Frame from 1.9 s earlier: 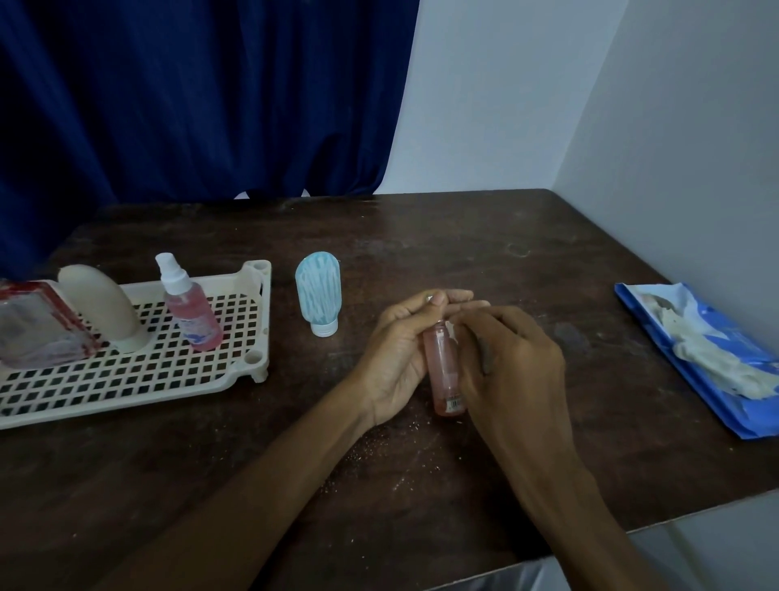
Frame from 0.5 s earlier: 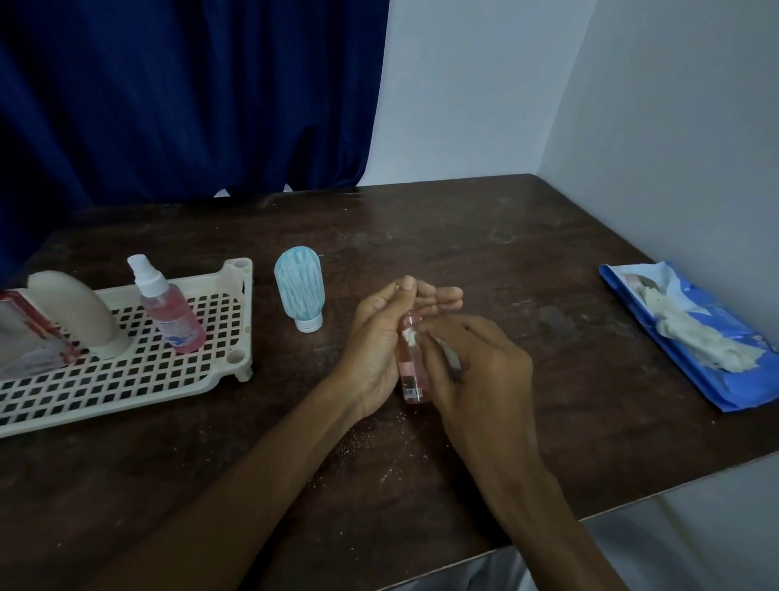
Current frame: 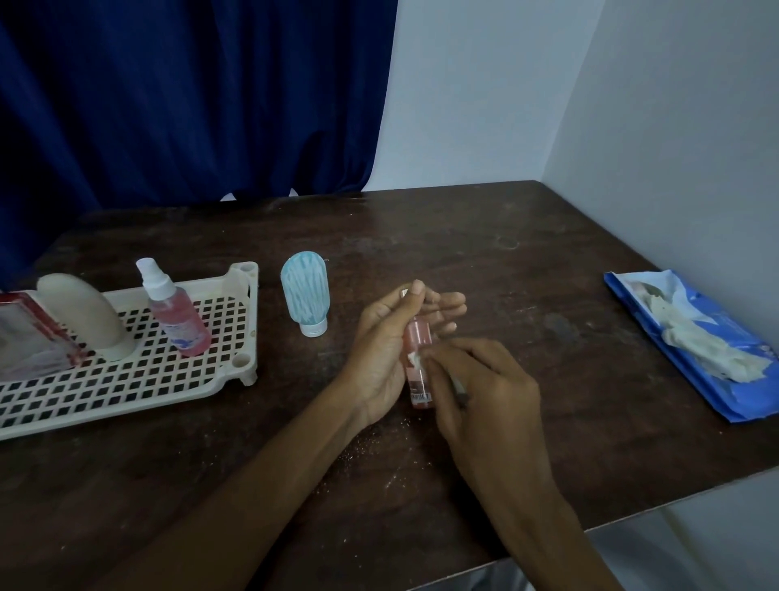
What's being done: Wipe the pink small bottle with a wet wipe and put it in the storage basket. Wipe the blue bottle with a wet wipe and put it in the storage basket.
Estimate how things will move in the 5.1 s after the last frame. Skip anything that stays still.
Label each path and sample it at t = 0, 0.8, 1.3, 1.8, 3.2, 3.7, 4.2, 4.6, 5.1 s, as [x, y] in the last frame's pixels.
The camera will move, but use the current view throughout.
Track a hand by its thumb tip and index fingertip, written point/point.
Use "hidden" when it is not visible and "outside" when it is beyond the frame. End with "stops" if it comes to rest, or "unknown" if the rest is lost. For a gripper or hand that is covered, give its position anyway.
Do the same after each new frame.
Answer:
small slim pink bottle with silver top: [419, 361] [438, 358] [443, 359] [445, 351] [127, 325] [130, 318] [127, 321] stops
folded white wet wipe: [435, 372] [460, 325] [472, 324] [493, 361] [487, 371] [486, 368] stops
left hand: [425, 282]/[447, 300] [434, 289]/[455, 285] [436, 293]/[455, 287] [461, 313]/[461, 287] [144, 320]/[105, 302] [153, 324]/[110, 305] [156, 341]/[107, 323] [242, 297]/[231, 270] [350, 268]/[283, 216]
right hand: [432, 356]/[430, 352] [455, 313]/[447, 310] [463, 317]/[455, 315] [492, 345]/[490, 331] [487, 353]/[488, 336] [486, 348]/[489, 334] [484, 348]/[489, 332] [474, 349]/[473, 336] [475, 352]/[479, 345]

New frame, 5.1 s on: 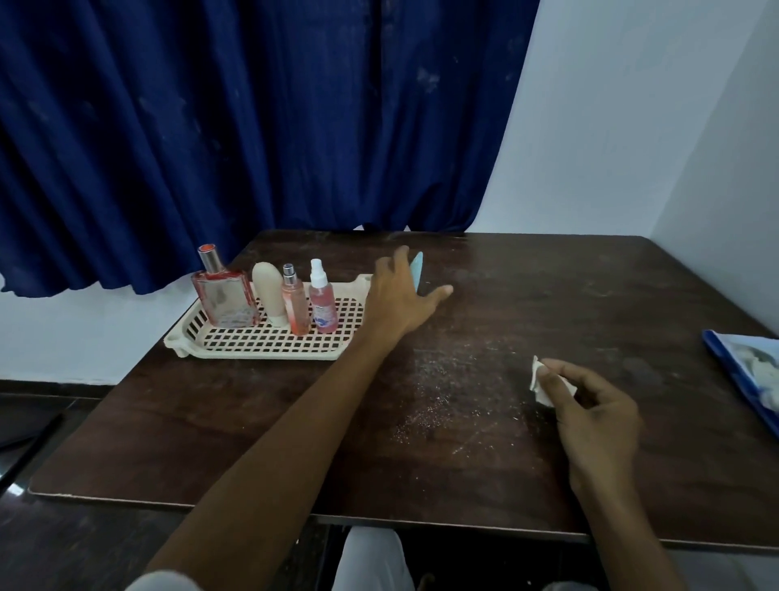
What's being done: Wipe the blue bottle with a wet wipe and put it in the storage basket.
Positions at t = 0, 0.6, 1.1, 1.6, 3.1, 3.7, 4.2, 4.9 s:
light blue bottle with white cap: [414, 275] [482, 298] [498, 347] [488, 352] [474, 351] stops
folded white wet wipe: [547, 383] [544, 383] [543, 381] [545, 380] [506, 404] [502, 401] [496, 399] [496, 387]
left hand: [449, 289]/[405, 245] [471, 310]/[474, 302] [503, 319]/[515, 322] [467, 294]/[514, 325] [463, 297]/[507, 338] [467, 297]/[504, 339] stops
right hand: [544, 368]/[547, 361] [544, 370]/[544, 360] [542, 369]/[541, 360] [546, 369]/[543, 357] [493, 392]/[494, 380] [490, 390]/[490, 379] [482, 388]/[483, 375] [484, 372]/[485, 367]

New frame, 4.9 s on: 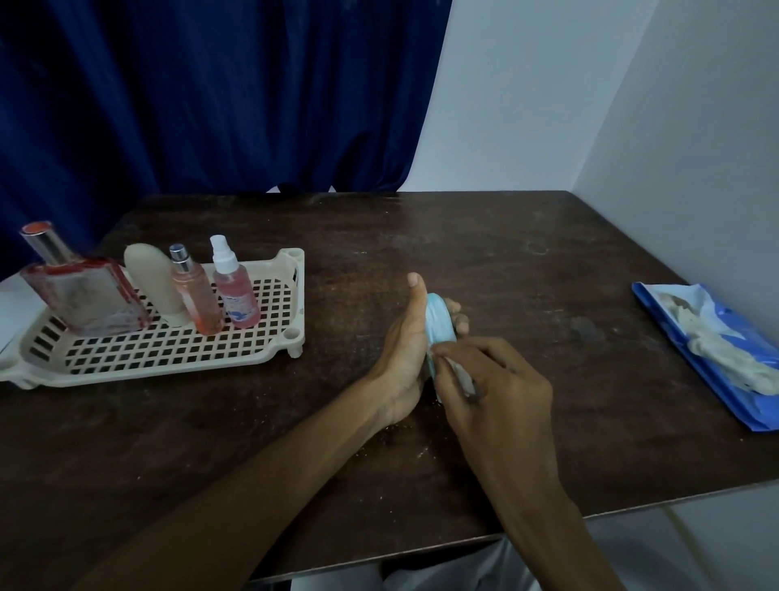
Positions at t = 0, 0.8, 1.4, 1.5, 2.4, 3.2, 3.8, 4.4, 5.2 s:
light blue bottle with white cap: [439, 339] [442, 349] [443, 352] [447, 353] [447, 353] [441, 355] [447, 353] [437, 349] [439, 349]
folded white wet wipe: [458, 373] [464, 349] [464, 334] [470, 335] [475, 309] [471, 319] [477, 327] [475, 331] [476, 377]
left hand: [421, 269]/[463, 313] [424, 276]/[472, 320] [427, 278]/[479, 324] [427, 277]/[480, 320] [433, 276]/[480, 316] [437, 277]/[459, 337] [441, 277]/[453, 335] [425, 272]/[441, 333] [428, 275]/[470, 324]
right hand: [444, 357]/[444, 351] [450, 341]/[450, 332] [449, 323]/[447, 314] [458, 328]/[456, 317] [469, 301]/[464, 295] [465, 311]/[460, 305] [474, 320]/[469, 313] [467, 325]/[461, 313] [464, 369]/[461, 354]

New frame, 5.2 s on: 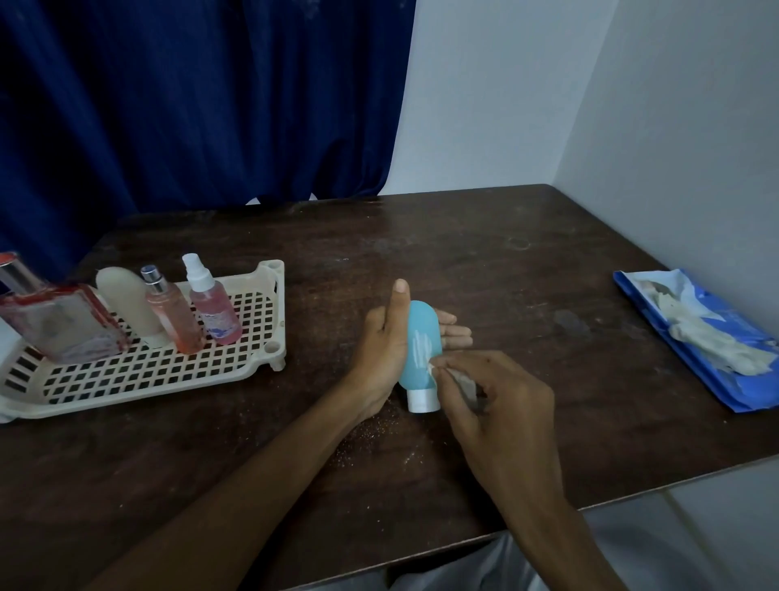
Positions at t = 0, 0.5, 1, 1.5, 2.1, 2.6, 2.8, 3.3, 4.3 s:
folded white wet wipe: [458, 380] [460, 373] [452, 382] [441, 392] [446, 358] [444, 374] [448, 349] [442, 346] [447, 338]
left hand: [405, 282]/[452, 327] [409, 283]/[454, 326] [404, 282]/[457, 313] [393, 278]/[435, 316] stops
right hand: [446, 373]/[442, 359] [450, 369]/[444, 355] [436, 368]/[432, 359] [425, 374]/[421, 371] [435, 350]/[430, 343] [428, 356]/[421, 348] [440, 343]/[436, 333] [431, 334]/[427, 327] [442, 324]/[440, 318]

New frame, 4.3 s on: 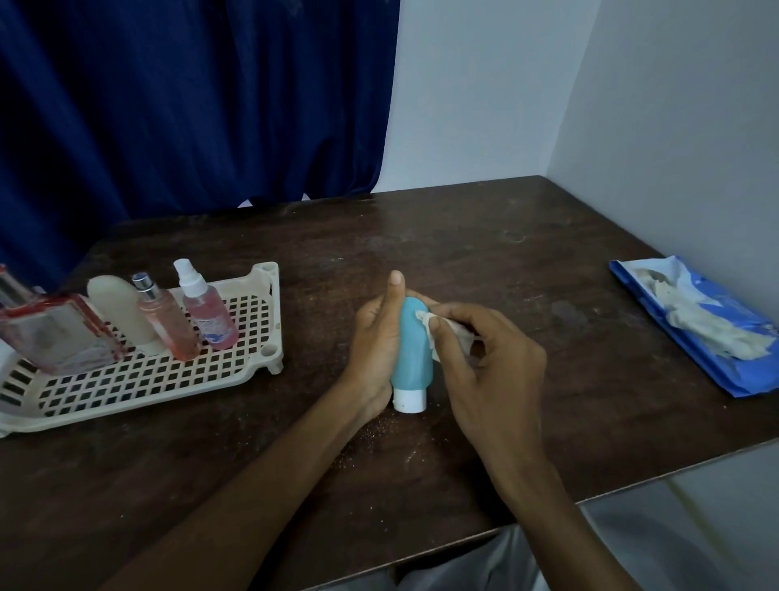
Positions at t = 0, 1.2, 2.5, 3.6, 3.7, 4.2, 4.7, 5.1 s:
folded white wet wipe: [444, 333] [435, 362] [432, 374] [435, 345] [435, 344] [440, 345] [449, 333] [451, 331]
left hand: [401, 272]/[434, 312] [418, 288]/[457, 287] [394, 278]/[443, 284] [402, 279]/[452, 282] [402, 282]/[451, 281] [412, 279]/[453, 276] [413, 282]/[453, 273] [405, 284]/[451, 276]
right hand: [440, 319]/[436, 312] [430, 354]/[428, 338] [421, 362]/[415, 354] [424, 337]/[418, 328] [417, 332]/[412, 320] [422, 330]/[416, 319] [434, 319]/[429, 305] [438, 321]/[431, 309]

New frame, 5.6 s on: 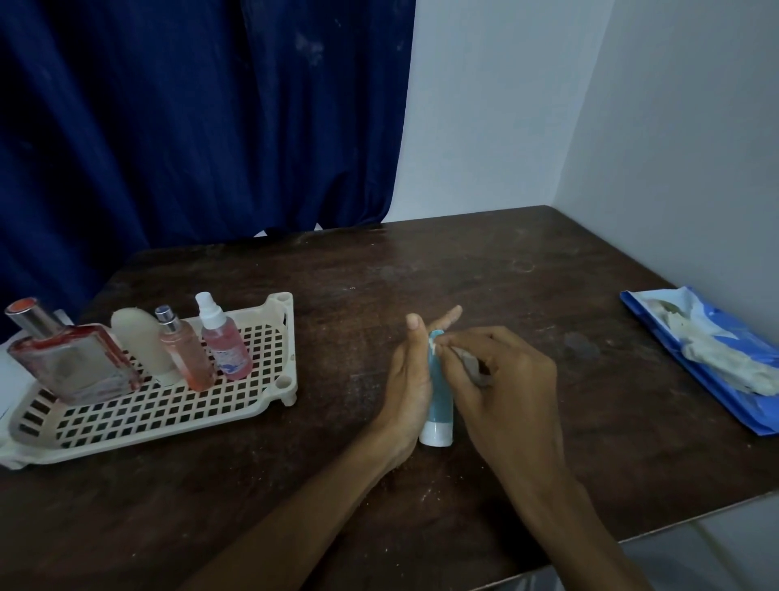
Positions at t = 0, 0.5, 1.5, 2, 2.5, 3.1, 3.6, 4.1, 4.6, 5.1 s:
folded white wet wipe: [464, 358] [466, 334] [464, 343] [465, 349] [445, 344] [457, 366] [449, 358] [437, 365] [439, 376] [448, 394]
left hand: [416, 316]/[462, 311] [424, 318]/[470, 354] [418, 304]/[454, 342] [422, 311]/[458, 342] [424, 316]/[452, 356] [422, 314]/[463, 343] [425, 314]/[464, 344] [423, 316]/[465, 346] [422, 314]/[463, 346] [421, 312]/[458, 347]
right hand: [450, 349]/[443, 341] [454, 324]/[446, 320] [476, 331]/[466, 323] [457, 341]/[450, 332] [452, 350]/[446, 348] [465, 364]/[459, 359] [464, 364]/[458, 357] [454, 378]/[446, 362] [457, 393]/[445, 375] [468, 399]/[456, 385]

